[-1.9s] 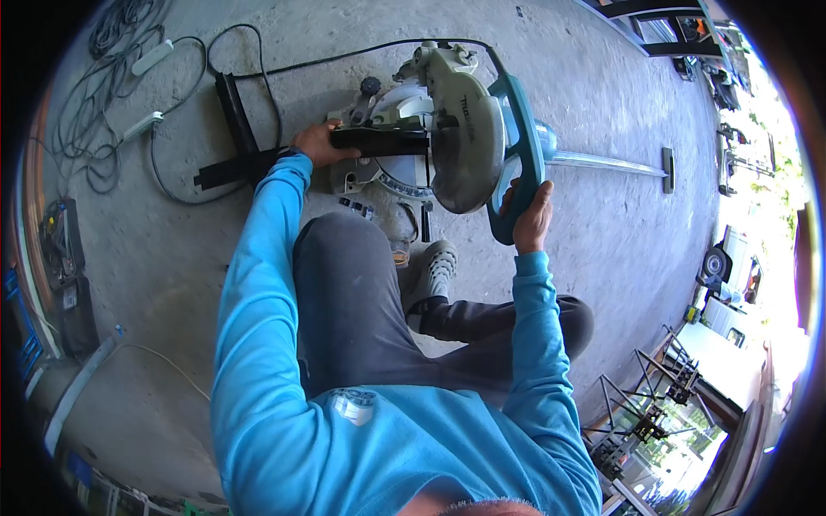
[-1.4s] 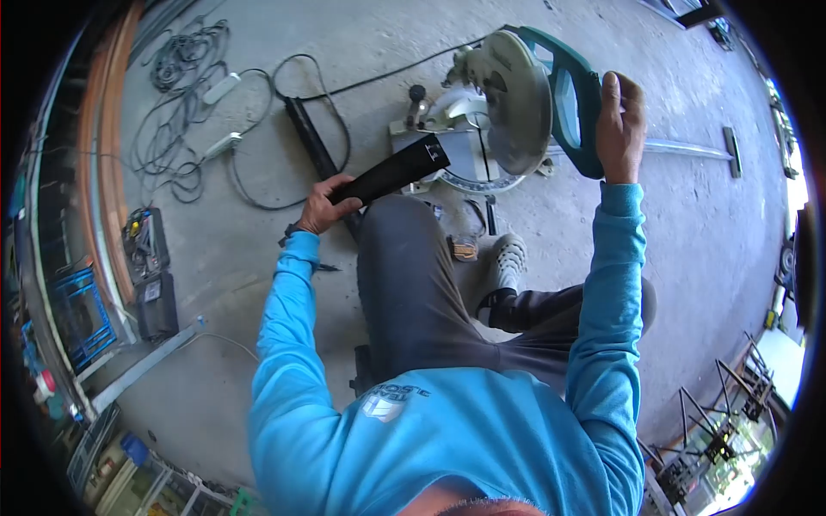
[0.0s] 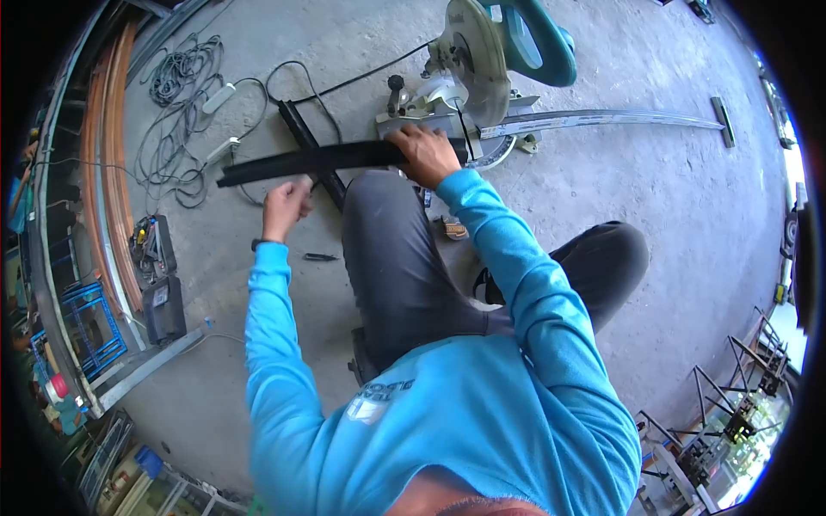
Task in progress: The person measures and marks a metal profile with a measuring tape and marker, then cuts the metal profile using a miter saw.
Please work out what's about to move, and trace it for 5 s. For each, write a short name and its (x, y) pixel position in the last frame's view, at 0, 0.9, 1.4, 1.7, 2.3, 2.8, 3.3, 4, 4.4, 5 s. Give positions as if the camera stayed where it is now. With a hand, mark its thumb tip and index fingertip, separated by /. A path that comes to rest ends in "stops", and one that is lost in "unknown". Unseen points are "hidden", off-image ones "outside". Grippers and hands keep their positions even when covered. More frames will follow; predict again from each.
long black aluminum profile with printed film: (338, 156) (370, 142) stops
miter saw with teal handle: (478, 75) (470, 71) (477, 94) stops
left hand: (307, 174)/(306, 175) (398, 139)/(380, 117) stops
right hand: (398, 166)/(389, 140) outside/(532, 9) (553, 77)/(524, 97) (548, 89)/(526, 112) unknown

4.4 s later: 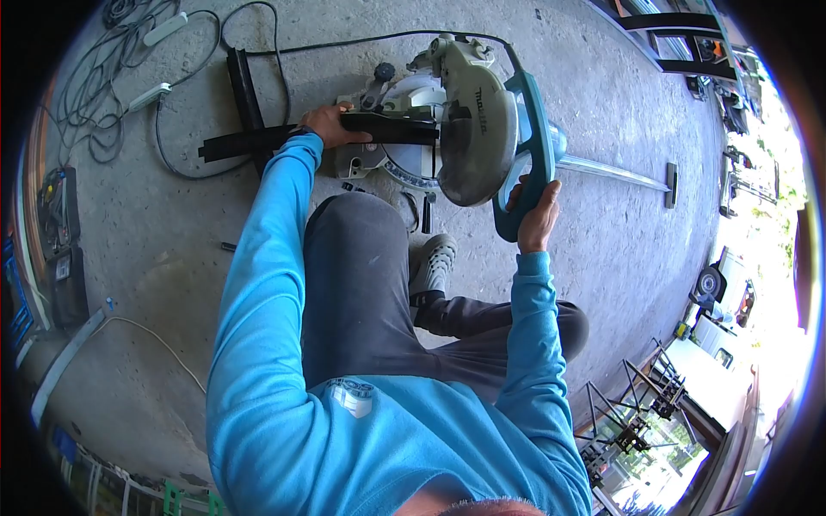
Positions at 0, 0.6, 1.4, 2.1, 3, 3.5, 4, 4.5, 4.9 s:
long black aluminum profile with printed film: (323, 132) (323, 131) (324, 131) (315, 150) (262, 336) (368, 380) (258, 308) (299, 324) (277, 385)
miter saw with teal handle: (472, 126) (473, 126) (473, 126) (499, 134) (490, 131) stops
short black profile piece: hidden hidden hidden hidden hidden hidden (361, 243) (394, 271) (434, 304)
left hand: (368, 139)/(348, 107) (367, 140)/(349, 109) (368, 140)/(349, 108) (338, 170)/(313, 135) (283, 346)/(246, 327) (373, 405)/(336, 365) (290, 350)/(268, 305) (328, 342)/(290, 294) (328, 377)/(307, 344)
right hand: (560, 182)/(523, 181) (559, 184)/(522, 181) (559, 184)/(521, 182) (620, 146)/(603, 135) (464, 383)/(480, 371) (465, 419)/(485, 325) (384, 217)/(387, 213) (351, 231)/(357, 219) (419, 221)/(403, 210)

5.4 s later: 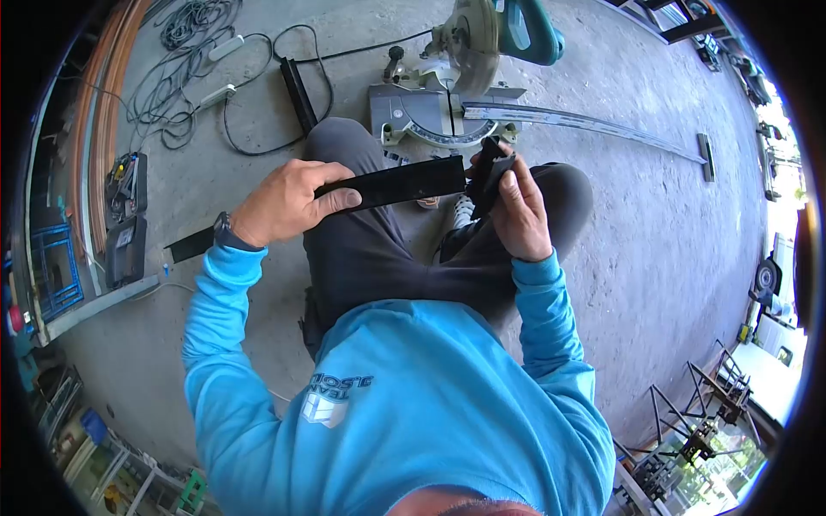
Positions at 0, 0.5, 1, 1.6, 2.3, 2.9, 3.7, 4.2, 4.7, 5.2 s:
long black aluminum profile with printed film: (329, 197) (265, 220) (251, 239) (259, 252) (271, 252) (280, 242) (288, 240) (283, 245) (278, 241) (275, 242)
short black profile piece: (488, 175) (459, 208) (443, 227) (474, 224) (472, 217) (469, 225) (478, 188) (472, 200) (469, 214) (464, 235)
left hand: (360, 201)/(351, 182) (342, 219)/(326, 195) (338, 243)/(321, 216) (337, 252)/(326, 235) (351, 246)/(334, 234) (360, 239)/(344, 230) (362, 222)/(346, 220) (364, 229)/(343, 226) (361, 237)/(344, 230) (363, 239)/(345, 231)
right hand: (505, 174)/(491, 143) (477, 177)/(470, 150) (446, 242)/(431, 184) (463, 239)/(472, 189) (465, 225)/(479, 182) (458, 239)/(453, 193) (465, 203)/(473, 163) (462, 216)/(464, 174) (459, 236)/(450, 194) (458, 254)/(452, 216)

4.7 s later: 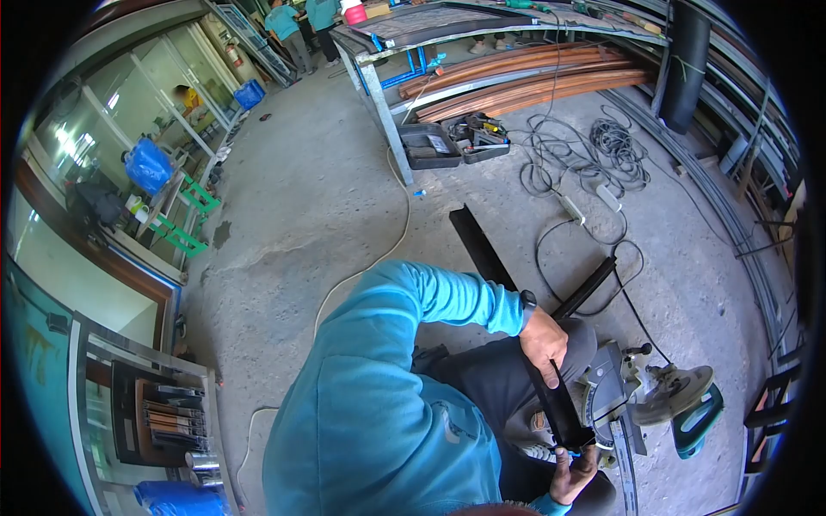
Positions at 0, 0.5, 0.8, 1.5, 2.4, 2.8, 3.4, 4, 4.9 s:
long black aluminum profile with printed film: (532, 329) (530, 327) (530, 327) (527, 328) (556, 348) (591, 393) (581, 403) (555, 400) (548, 405)
short black profile piece: (577, 449) (563, 452) (565, 452) (560, 454) (568, 453) (605, 486) (587, 508) outside (592, 514)
left hand: (553, 389)/(545, 373) (551, 390)/(543, 374) (552, 391)/(545, 374) (545, 395)/(545, 382) (559, 383)/(576, 371) (577, 412)/(616, 416) (571, 453)/(608, 449) (550, 454)/(575, 453) (485, 331)/(488, 326)
right hand: (557, 450)/(582, 433) (548, 454)/(568, 440) (549, 452)/(571, 436) (541, 452)/(565, 433) (556, 451)/(583, 432) (573, 505)/(608, 484) (584, 514)/(591, 510) (577, 510)/outside (579, 500)/outside

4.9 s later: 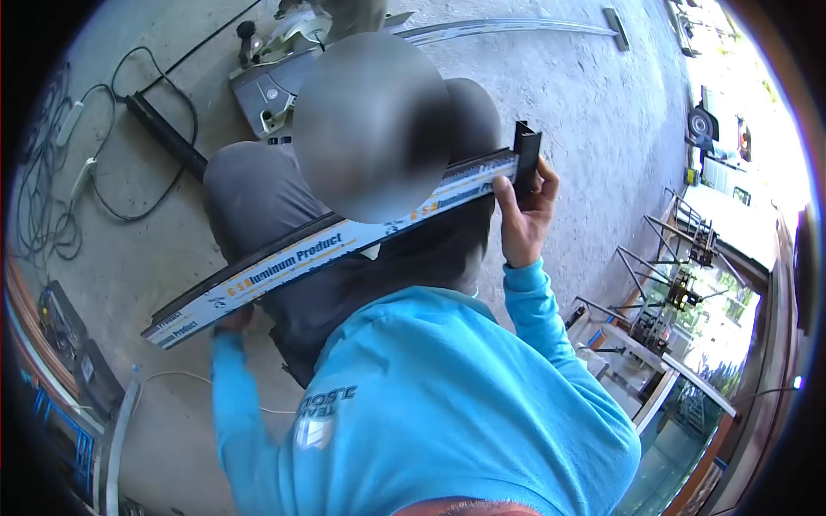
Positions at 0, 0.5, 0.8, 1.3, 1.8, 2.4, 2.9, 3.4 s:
long black aluminum profile with printed film: (329, 243) (359, 249) (375, 213) (383, 201) (388, 205) (378, 207) (370, 213) (355, 207)
short black profile piece: (527, 157) (517, 169) (528, 182) (528, 181) (529, 182) (526, 186) (519, 190) (516, 189)
black marker: hidden hidden (399, 185) (400, 176) (413, 175) hidden hidden (442, 202)
left hand: (239, 284)/(233, 279) (356, 266)/(367, 225) (360, 229)/(397, 180) (364, 218)/(404, 169) (378, 214)/(425, 168) (376, 211)/(418, 169) (368, 220)/(408, 172) (446, 218)/(467, 173)
right hand: (497, 180)/(529, 157) (492, 186)/(519, 159) (535, 188)/(531, 171) (534, 192)/(524, 137) (536, 189)/(522, 139) (538, 184)/(520, 141) (523, 192)/(512, 143) (521, 193)/(518, 152)

